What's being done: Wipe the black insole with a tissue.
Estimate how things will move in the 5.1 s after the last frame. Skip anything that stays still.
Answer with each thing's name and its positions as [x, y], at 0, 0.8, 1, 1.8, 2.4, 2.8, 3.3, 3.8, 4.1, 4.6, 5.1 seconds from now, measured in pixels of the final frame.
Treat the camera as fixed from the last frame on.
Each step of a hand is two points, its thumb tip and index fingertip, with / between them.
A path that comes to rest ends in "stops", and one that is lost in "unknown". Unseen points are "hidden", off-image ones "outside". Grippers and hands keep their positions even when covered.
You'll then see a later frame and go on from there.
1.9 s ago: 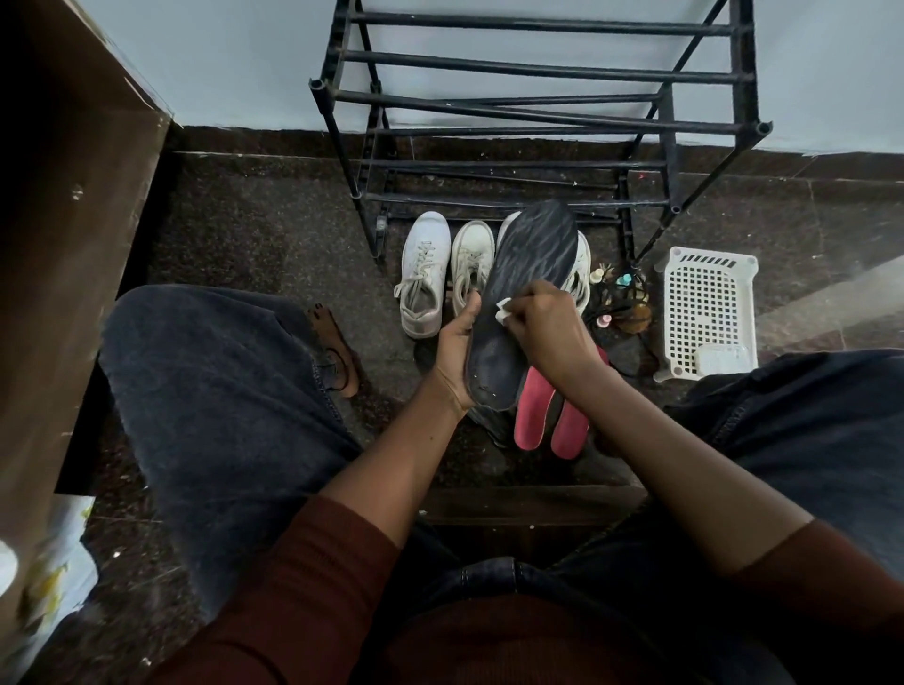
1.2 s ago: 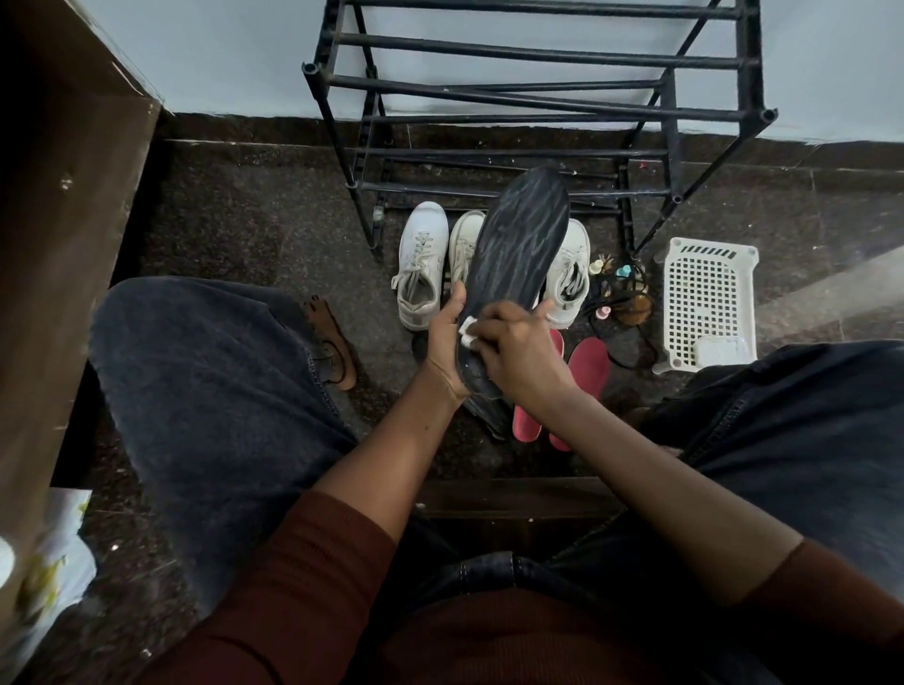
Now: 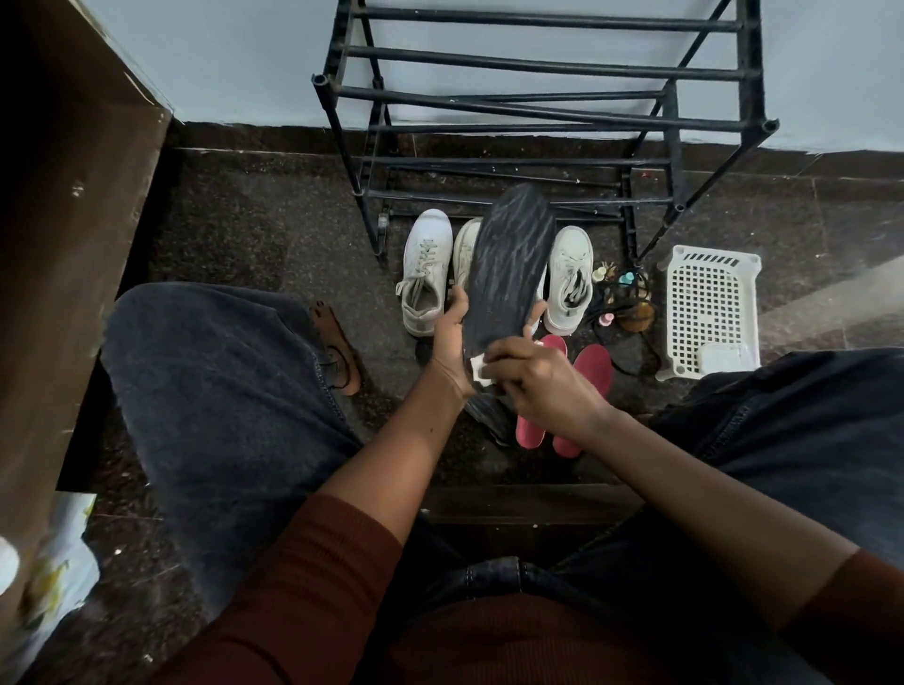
black insole: [504, 287] [501, 274] [487, 269] [503, 269] [505, 265] [505, 275] [499, 282] [503, 312] [515, 321] [525, 329] [520, 340]
crumpled white tissue: [480, 370] [489, 336] [488, 364] [510, 304] [489, 313] [473, 352] [481, 355] [501, 363] [488, 347] [488, 343] [492, 319]
left hand: [465, 285]/[536, 298] [456, 281]/[525, 294] [444, 277]/[521, 285] [460, 280]/[530, 291] [459, 279]/[529, 287] [456, 282]/[533, 296] [460, 290]/[516, 300] [483, 282]/[526, 287] [481, 293]/[523, 304] [459, 294]/[514, 309] [468, 292]/[528, 303]
right hand: [505, 380]/[486, 381] [502, 348]/[493, 344] [501, 377]/[489, 372] [518, 311]/[514, 312] [503, 322]/[496, 317] [493, 365]/[477, 358] [496, 362]/[483, 355] [502, 366]/[496, 352] [508, 350]/[489, 343] [507, 348]/[491, 341] [507, 326]/[499, 319]

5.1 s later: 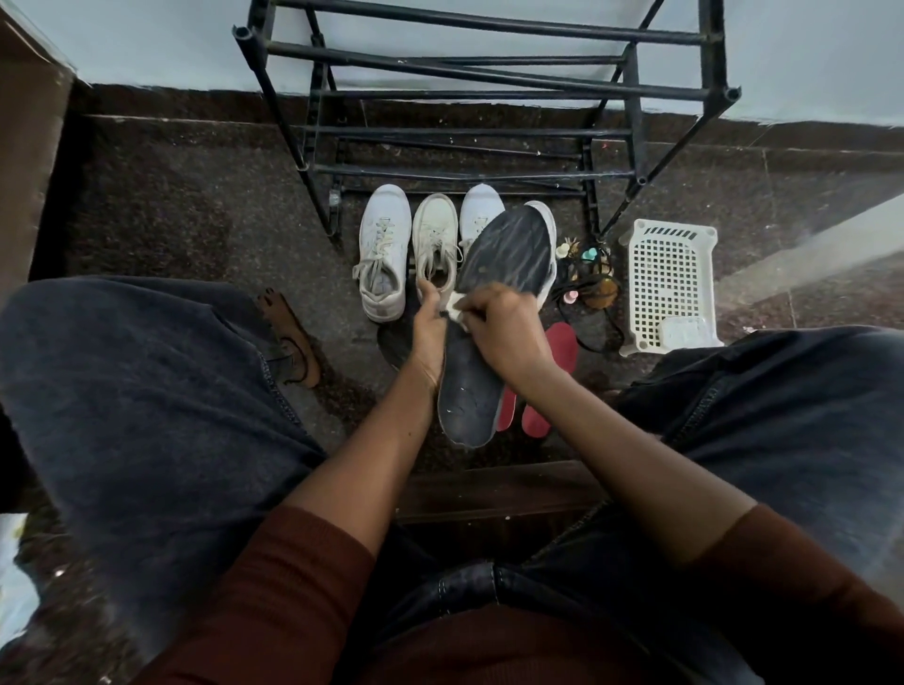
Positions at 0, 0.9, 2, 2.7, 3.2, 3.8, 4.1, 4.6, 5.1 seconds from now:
crumpled white tissue: [455, 306] [459, 328] [460, 350] [476, 352] [473, 322] [479, 334] [481, 309] [465, 349] [462, 315]
left hand: [429, 278]/[493, 288] [434, 283]/[492, 291] [441, 281]/[495, 287] [444, 281]/[503, 295] [441, 283]/[499, 293] [446, 280]/[511, 293] [446, 277]/[510, 293] [439, 277]/[505, 289] [438, 283]/[499, 291]
right hand: [471, 313]/[463, 306] [473, 339]/[463, 331] [477, 361]/[465, 353] [493, 366]/[480, 365] [492, 330]/[480, 326] [494, 348]/[484, 342] [494, 323]/[488, 322] [481, 363]/[470, 360] [479, 330]/[469, 322]

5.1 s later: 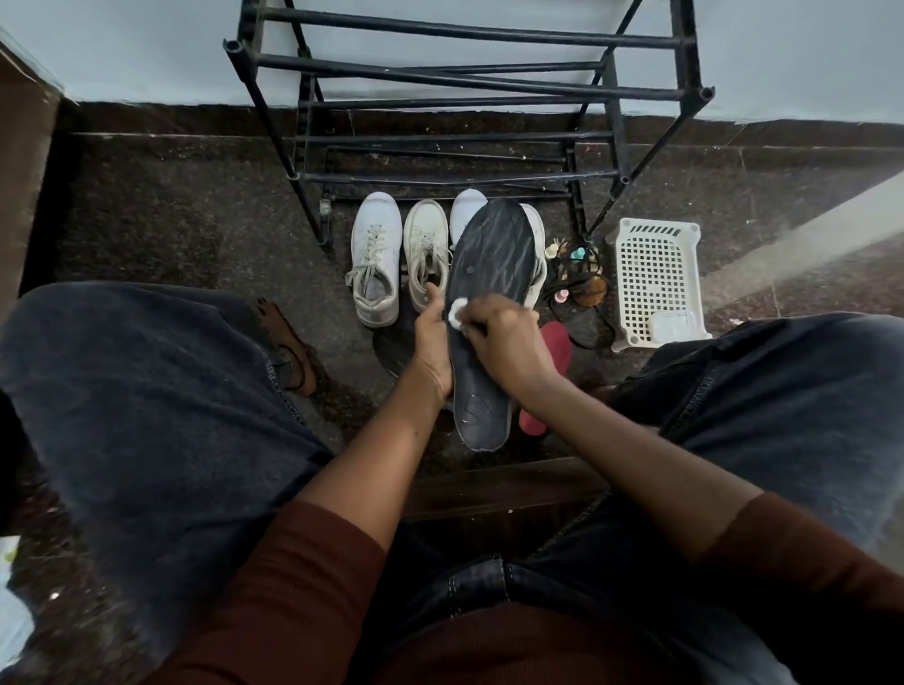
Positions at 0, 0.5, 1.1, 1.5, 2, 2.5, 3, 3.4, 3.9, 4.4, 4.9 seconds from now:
black insole: [486, 322] [494, 336] [491, 346] [485, 347] [481, 352] [487, 354] [483, 355] [482, 355] [481, 356] [481, 351] [474, 339]
crumpled white tissue: [458, 312] [477, 280] [480, 279] [462, 321] [460, 304] [490, 264] [476, 294] [457, 303] [489, 268] [480, 275] [457, 317]
left hand: [432, 282]/[492, 288] [469, 293]/[504, 297] [472, 309]/[503, 314] [453, 311]/[493, 318] [439, 297]/[467, 306] [466, 302]/[499, 312] [455, 296]/[502, 308] unknown
right hand: [475, 327]/[465, 319] [490, 288]/[481, 280] [494, 289]/[486, 285] [478, 328]/[467, 323] [471, 308]/[460, 302] [503, 268]/[496, 267] [494, 303]/[481, 296] [477, 308]/[459, 303] [506, 271]/[495, 262] [493, 288]/[483, 281] [477, 329]/[461, 326]

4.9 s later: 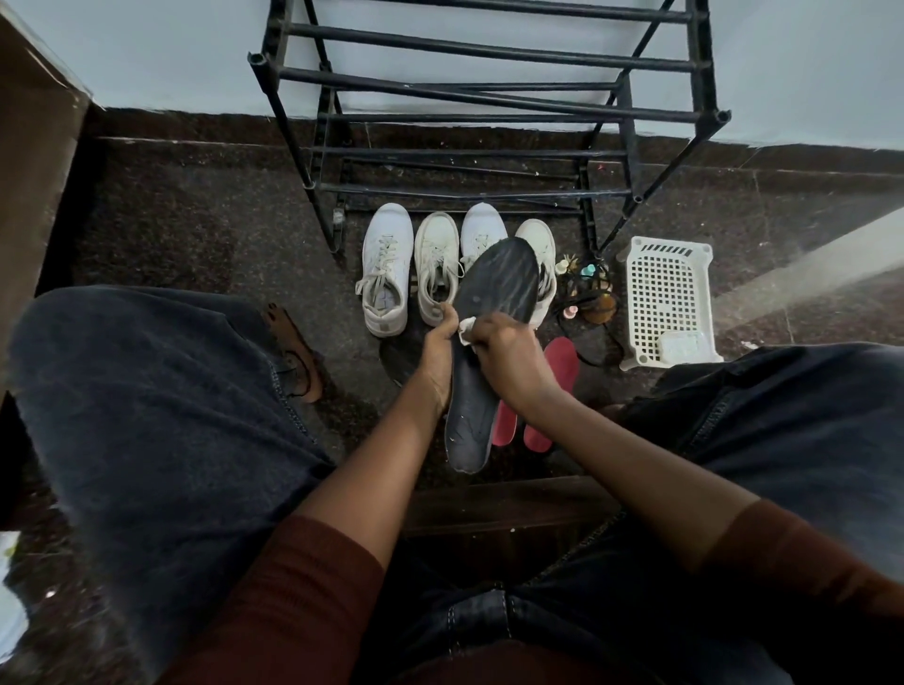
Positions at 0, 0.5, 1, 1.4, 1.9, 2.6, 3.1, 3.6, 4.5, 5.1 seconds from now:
black insole: [482, 353] [482, 350] [487, 341] [480, 336] [471, 338] [484, 356] [488, 373] [492, 397] [484, 404] [486, 406]
crumpled white tissue: [466, 331] [481, 307] [502, 271] [486, 322] [523, 288] [513, 313] [485, 289] [494, 294] [478, 337] [476, 353]
left hand: [450, 308]/[492, 316] [447, 301]/[494, 310] [452, 301]/[494, 310] [442, 299]/[496, 315] [452, 284]/[495, 283] [467, 273]/[513, 293] [454, 276]/[515, 296] [464, 301]/[512, 320] [464, 308]/[498, 327] [456, 314]/[494, 331]
right hand: [485, 342]/[470, 340] [503, 322]/[486, 315] [520, 282]/[510, 280] [504, 337]/[492, 337] [534, 296]/[524, 277] [518, 317]/[505, 305] [488, 293]/[492, 269] [500, 301]/[508, 278] [478, 332]/[487, 306] [478, 351]/[485, 325]

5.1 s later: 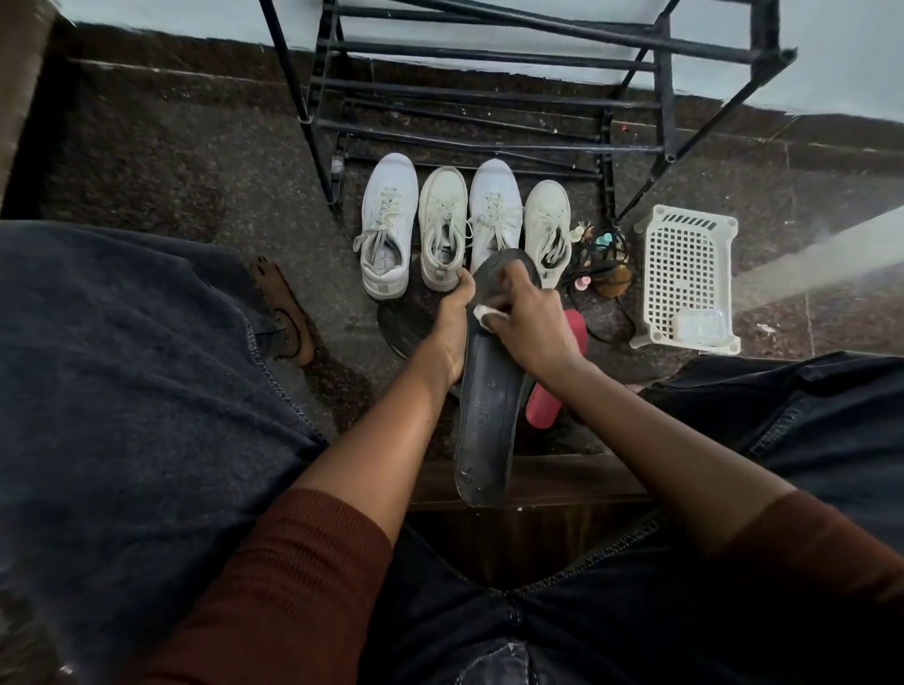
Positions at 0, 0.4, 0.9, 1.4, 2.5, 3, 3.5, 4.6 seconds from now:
black insole: [494, 374] [493, 363] [501, 353] [501, 308] [466, 246] [482, 228] [480, 249] [483, 267]
crumpled white tissue: [487, 315] [498, 258] [528, 227] [536, 139] [552, 144] [549, 94] [514, 158] [583, 119]
left hand: [466, 271]/[508, 291] [463, 259]/[508, 275] [483, 244]/[532, 260] [469, 172]/[542, 194] [435, 117]/[500, 145] [471, 117]/[527, 121] [468, 143]/[516, 154] [478, 155]/[532, 174]
right hand: [490, 313]/[499, 283] [505, 262]/[515, 242] [530, 230]/[543, 208] [543, 138]/[561, 108] [541, 156]/[570, 122] [543, 97]/[566, 51] [517, 154]/[535, 116] [576, 126]/[612, 114]

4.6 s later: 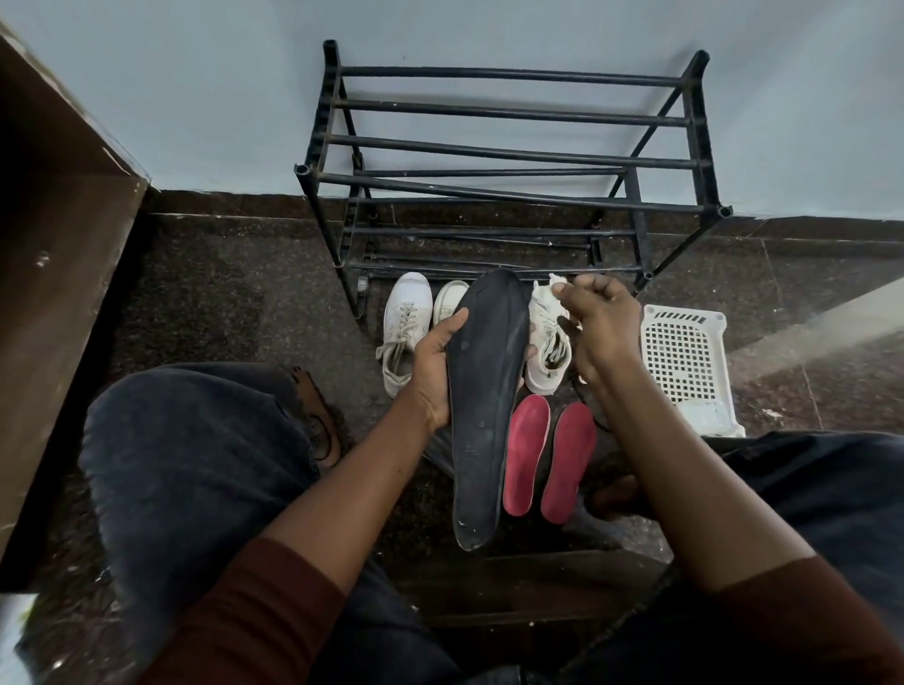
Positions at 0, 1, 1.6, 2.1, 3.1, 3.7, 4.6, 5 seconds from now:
black insole: [484, 403] [495, 417] [498, 420] [485, 407] [492, 423] [488, 425] [483, 411] [489, 423]
crumpled white tissue: [557, 285] [510, 347] [502, 366] [488, 390] [499, 321] [491, 318] [491, 363] [499, 338]
left hand: [476, 317]/[521, 325] [481, 344]/[513, 351] [477, 345]/[517, 353] [453, 337]/[498, 336] [473, 328]/[514, 343] [467, 322]/[513, 341] [455, 324]/[495, 335] [466, 336]/[505, 350]
right hand: [552, 289]/[579, 283] [527, 347]/[522, 346] [519, 366]/[514, 367] [512, 398]/[491, 384] [515, 325]/[504, 317] [511, 317]/[500, 315] [513, 367]/[500, 357] [520, 341]/[509, 334]

